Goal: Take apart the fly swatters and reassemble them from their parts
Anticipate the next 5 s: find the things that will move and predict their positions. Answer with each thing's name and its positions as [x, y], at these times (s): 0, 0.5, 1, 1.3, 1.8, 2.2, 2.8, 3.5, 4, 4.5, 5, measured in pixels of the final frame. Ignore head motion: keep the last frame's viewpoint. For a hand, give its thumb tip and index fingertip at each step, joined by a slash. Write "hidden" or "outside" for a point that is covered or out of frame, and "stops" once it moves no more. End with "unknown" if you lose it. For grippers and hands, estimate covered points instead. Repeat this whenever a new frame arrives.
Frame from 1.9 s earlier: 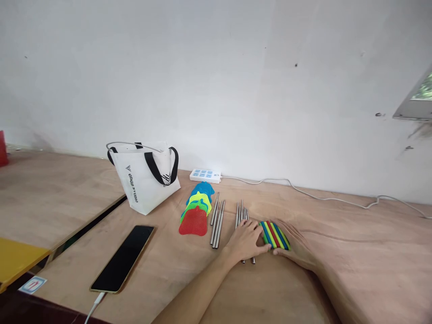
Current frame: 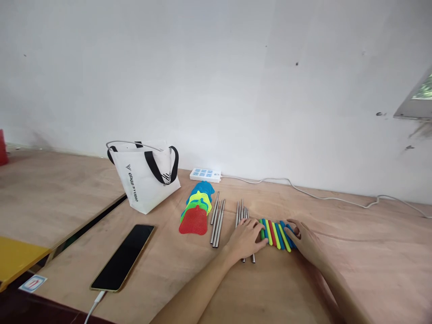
bunch of colored plastic handles: [277, 234] [279, 235] [280, 233] [278, 234] [279, 234] [278, 234] [269, 232] [266, 230] [258, 227] stops
bunch of metal rods: [242, 217] [242, 217] [242, 217] [242, 217] [242, 217] [242, 217] [242, 217] [240, 218] [237, 222] [231, 219] [229, 218]
left hand: [268, 241]/[265, 231] [268, 241]/[265, 232] [268, 241]/[265, 232] [268, 241]/[266, 232] [268, 241]/[266, 231] [274, 246]/[266, 230] [268, 245]/[265, 231] [263, 234]/[261, 228] [253, 260]/[253, 234] [247, 250]/[246, 230] [246, 249]/[247, 227]
right hand: [288, 226]/[287, 222] [281, 248]/[278, 225] [282, 248]/[281, 220] [278, 250]/[276, 222] unknown

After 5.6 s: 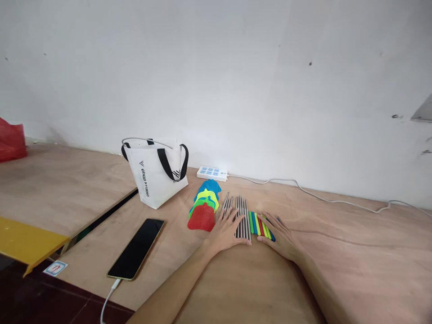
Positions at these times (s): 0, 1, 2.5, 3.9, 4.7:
left hand: [252, 246]/[245, 216] [237, 246]/[234, 221] [255, 250]/[249, 221] stops
right hand: [259, 236]/[257, 215] [257, 235]/[257, 213] [269, 223]/[268, 209] [256, 228]/[256, 212] unknown

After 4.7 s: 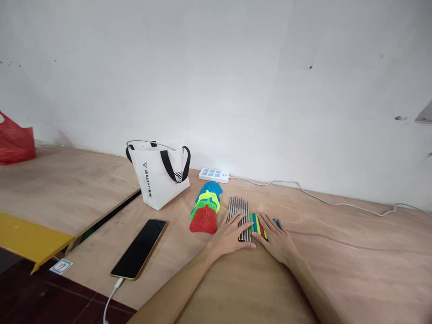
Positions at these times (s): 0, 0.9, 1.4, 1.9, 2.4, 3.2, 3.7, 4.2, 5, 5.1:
bunch of colored plastic handles: hidden [262, 227] [266, 238] stops
bunch of metal rods: [239, 218] [236, 229] stops
blue plastic handle: hidden hidden [287, 239] [287, 239] [287, 239] [287, 239] [287, 239] [284, 230] stops
left hand: [257, 249]/[254, 223] [179, 236]/[174, 221] [190, 246]/[187, 231] [223, 267]/[218, 280] [226, 271]/[216, 288] stops

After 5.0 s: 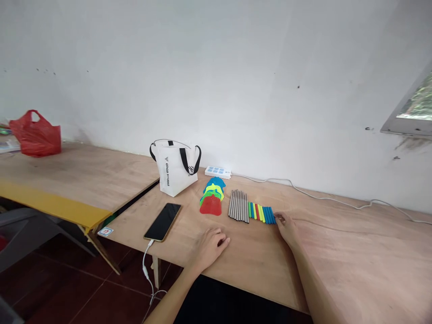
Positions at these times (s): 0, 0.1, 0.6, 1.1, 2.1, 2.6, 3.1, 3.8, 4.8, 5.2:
left hand: [229, 238]/[220, 250] [229, 238]/[221, 250] [229, 238]/[221, 249] [229, 238]/[220, 250] [228, 238]/[220, 249] [228, 238]/[220, 249] [228, 239]/[220, 249] [228, 238]/[222, 249] [228, 238]/[220, 249] [227, 238]/[225, 242]
right hand: [277, 219]/[273, 216] [277, 220]/[273, 216] [275, 221]/[271, 217] [274, 221]/[270, 217] [274, 222]/[268, 217] [273, 223]/[267, 217] [279, 228]/[272, 216] [275, 228]/[271, 219] [275, 245]/[270, 234] [275, 249]/[270, 238]

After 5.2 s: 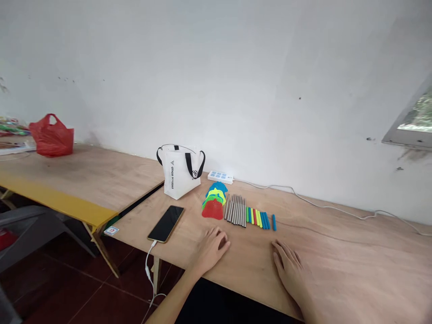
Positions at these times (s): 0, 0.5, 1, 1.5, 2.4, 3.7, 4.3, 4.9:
red and green swatter heads: [213, 209] [213, 209] [213, 209] [214, 206] [211, 206] [203, 220] [205, 231] [201, 224]
left hand: [228, 242]/[226, 246] [227, 242]/[229, 238] [222, 237]/[225, 230] [223, 209]/[212, 197] [217, 212]/[214, 202] [205, 227]/[205, 210] [204, 243]/[214, 219] [201, 233]/[204, 218]

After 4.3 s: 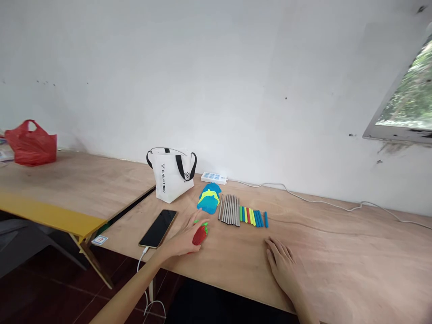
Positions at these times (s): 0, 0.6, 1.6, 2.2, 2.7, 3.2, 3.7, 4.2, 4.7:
red and green swatter heads: [198, 234] [194, 227] [188, 222] stops
pair of metal rods: hidden [221, 208] [221, 211] [219, 219] [221, 244] [225, 255] [224, 253] [219, 253] [217, 253]
left hand: [198, 246]/[207, 221] [194, 236]/[198, 221] [224, 236]/[225, 222] [225, 251]/[223, 233] [222, 253]/[231, 253] [232, 259]/[234, 256] [231, 258]/[232, 255] [231, 259]/[233, 253] [231, 259]/[236, 247]
right hand: [269, 251]/[264, 242] [269, 252]/[264, 242] [269, 252]/[264, 242] [269, 251]/[264, 243] [269, 251]/[264, 242] [269, 251]/[264, 242] [270, 252]/[265, 242] [216, 221]/[206, 212] [199, 220]/[197, 212]

